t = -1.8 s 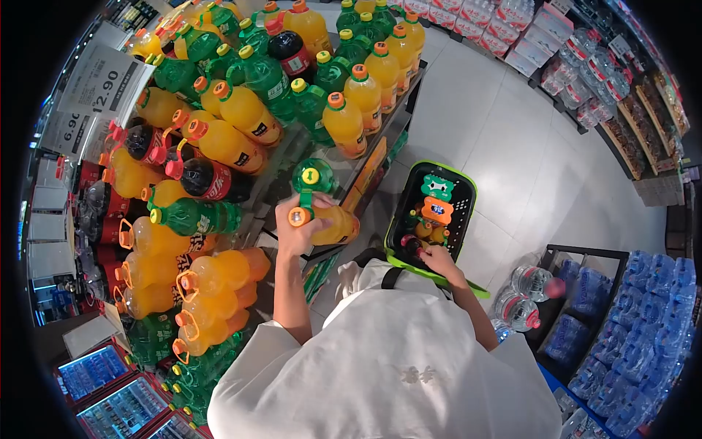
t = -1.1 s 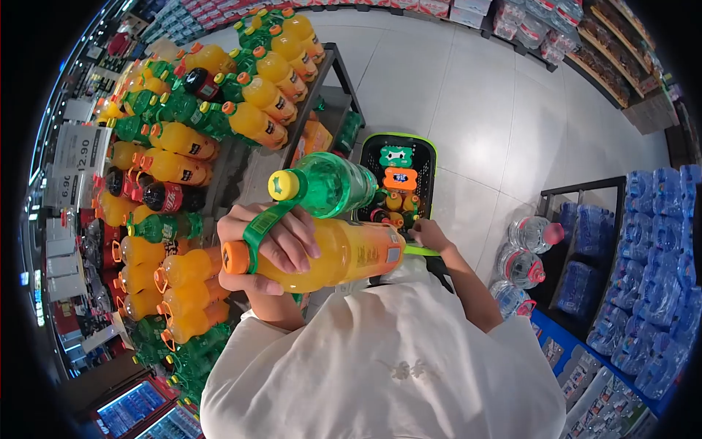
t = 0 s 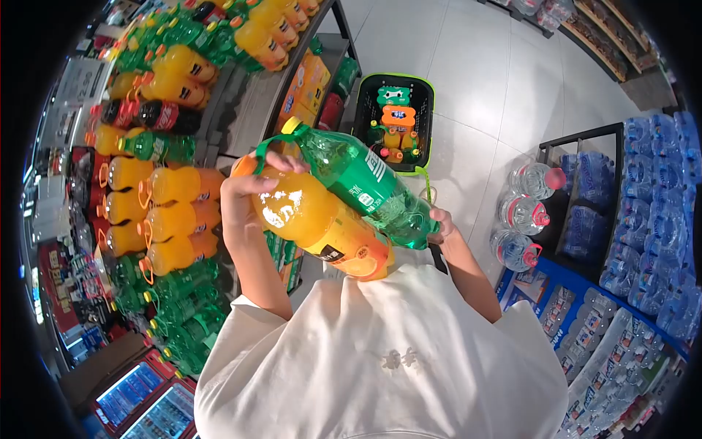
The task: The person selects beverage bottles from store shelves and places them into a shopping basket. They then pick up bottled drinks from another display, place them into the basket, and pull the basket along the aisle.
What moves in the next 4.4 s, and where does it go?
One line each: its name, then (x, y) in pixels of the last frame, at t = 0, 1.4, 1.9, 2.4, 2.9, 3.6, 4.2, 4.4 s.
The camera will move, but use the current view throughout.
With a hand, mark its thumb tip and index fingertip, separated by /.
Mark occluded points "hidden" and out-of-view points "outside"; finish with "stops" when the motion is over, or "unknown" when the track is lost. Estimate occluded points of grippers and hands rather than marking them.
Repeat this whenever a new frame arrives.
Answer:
orange juice and Sprite twin pack: (342, 209) (344, 244) (330, 258) (333, 263) (334, 263) (331, 261) (325, 261) (323, 260)
left hand: (264, 185)/(279, 168) (296, 234)/(320, 222) (259, 257)/(294, 239) (274, 289)/(270, 244) (276, 278)/(275, 242) (269, 265)/(280, 235) (266, 265)/(276, 234) (264, 264)/(274, 233)
right hand: (432, 211)/(394, 199) (413, 275)/(353, 283) (400, 280)/(358, 303) (391, 288)/(344, 304) (383, 287)/(339, 294) (376, 299)/(348, 309) (375, 299)/(340, 315) (372, 299)/(338, 314)

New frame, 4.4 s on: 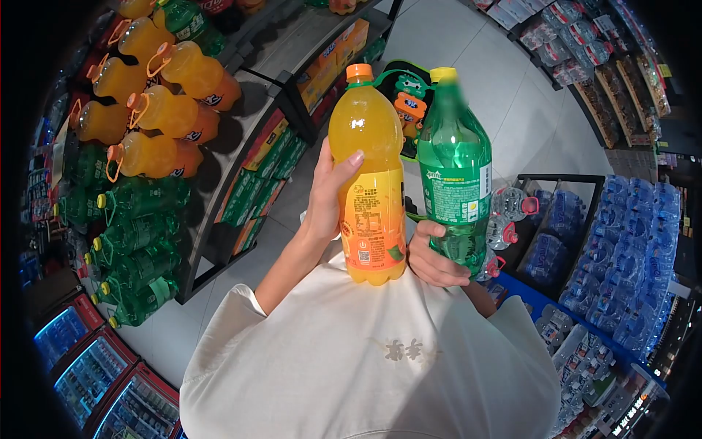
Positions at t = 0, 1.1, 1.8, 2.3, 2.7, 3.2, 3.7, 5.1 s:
orange juice and Sprite twin pack: (410, 179) (396, 128) (439, 116) (422, 120) (412, 115) (407, 109) stops
black and green shopping basket: (409, 106) (409, 106) (409, 106) (409, 106) (409, 106) (409, 106) (428, 81) (405, 45)
left hand: (359, 153)/(361, 131) (345, 105)/(355, 98) (421, 98)/(428, 109) (409, 99)/(413, 109) (403, 106)/(394, 118) (399, 111)/(389, 119) (411, 100)/(402, 103) (333, 71)/(330, 66)
right hand: (462, 229)/(443, 233) (451, 184)/(431, 176) (456, 127)/(433, 136) (424, 140)/(434, 146) (419, 124)/(431, 129) (419, 127)/(422, 117) (437, 136)/(436, 135) (358, 98)/(363, 106)

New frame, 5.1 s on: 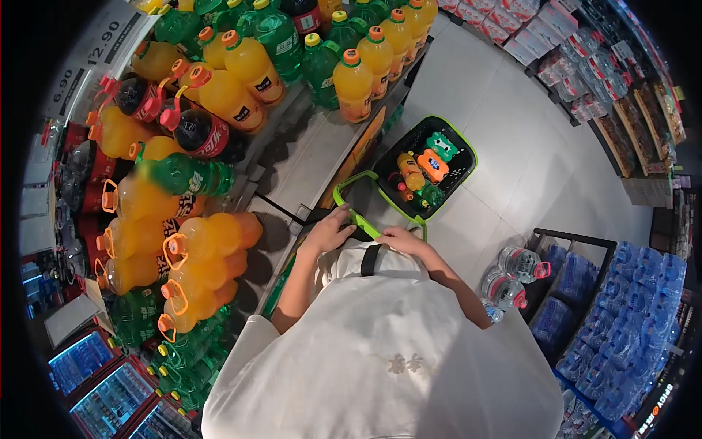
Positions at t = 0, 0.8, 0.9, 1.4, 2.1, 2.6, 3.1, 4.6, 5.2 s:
black and green shopping basket: (426, 168) (432, 201) (431, 207) (435, 225) (427, 212) (415, 197) (409, 193) stops
left hand: (353, 229)/(349, 214) (383, 288)/(378, 276) (385, 305)/(380, 291) outside outside (290, 261)/(289, 252) (256, 239)/(255, 241) (217, 228)/(185, 252) (220, 227)/(187, 254)
right hand: (378, 240)/(383, 242) (405, 307)/(413, 297) (406, 317)/(414, 310) (416, 337)/(422, 326) (406, 318)/(407, 316) (413, 296)/(410, 292) (412, 276)/(407, 273) (412, 273)/(406, 270) (409, 270)/(405, 268)

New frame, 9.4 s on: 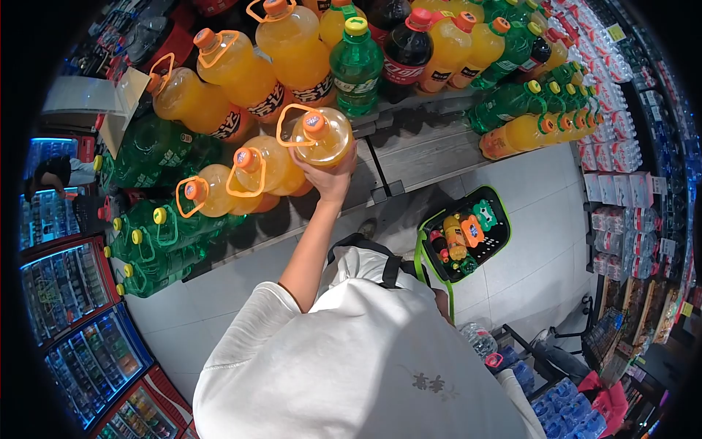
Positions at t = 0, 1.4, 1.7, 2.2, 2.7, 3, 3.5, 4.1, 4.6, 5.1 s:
orange juice and Sprite twin pack: (503, 123) (503, 123) (503, 119) (504, 138) (476, 162) (470, 173) (425, 210) (350, 280) (344, 277) (339, 274)
black and green shopping basket: (465, 234) (493, 242) (510, 251) (514, 254) (515, 259) (505, 256) (495, 267) (485, 300) (487, 307) (486, 300)
left hand: (357, 146)/(290, 140) (527, 163)/(523, 137) (552, 113)/(544, 108) (538, 153)/(536, 142) (482, 168)/(485, 182) (484, 166)/(486, 180) (444, 241)/(431, 243) (370, 294)/(359, 292) (327, 314)/(316, 311) (354, 286)/(340, 286)
right hand: (428, 294)/(424, 291) (445, 299)/(445, 298) (472, 292)/(473, 292) (480, 276)/(481, 272) (475, 281)/(480, 277) (451, 296)/(457, 295) (425, 334)/(430, 340) (408, 355)/(410, 354) (411, 352)/(416, 350) (415, 352)/(419, 348)

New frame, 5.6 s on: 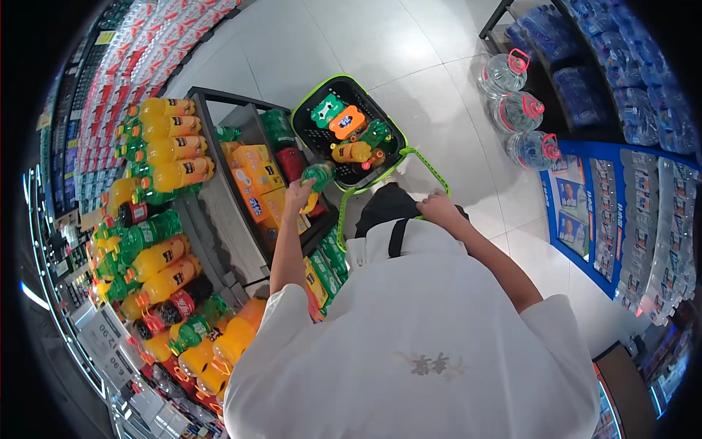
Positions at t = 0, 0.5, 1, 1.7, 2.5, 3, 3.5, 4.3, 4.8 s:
orange juice and Sprite twin pack: (314, 185) (348, 134) (354, 121) (361, 125) (345, 121) stops
black and green shopping basket: (349, 133) (336, 117) (340, 104) (336, 104) (329, 105) (345, 130) (369, 160) (391, 230) (414, 271)
left hand: (315, 180)/(307, 195) (334, 103)/(330, 117) (333, 84)/(338, 88) (345, 95)/(346, 101) (339, 148)/(342, 150) (383, 209)/(380, 219) (411, 262)/(409, 253) (428, 316)/(417, 309) (447, 342)/(428, 335)
right hand: (424, 211)/(426, 211) (412, 205)/(415, 200) (415, 204)/(413, 192) (414, 205)/(412, 188) (412, 190)/(411, 181) (438, 196)/(439, 197) (459, 234)/(457, 231) (463, 294)/(462, 285) (474, 317)/(476, 310)

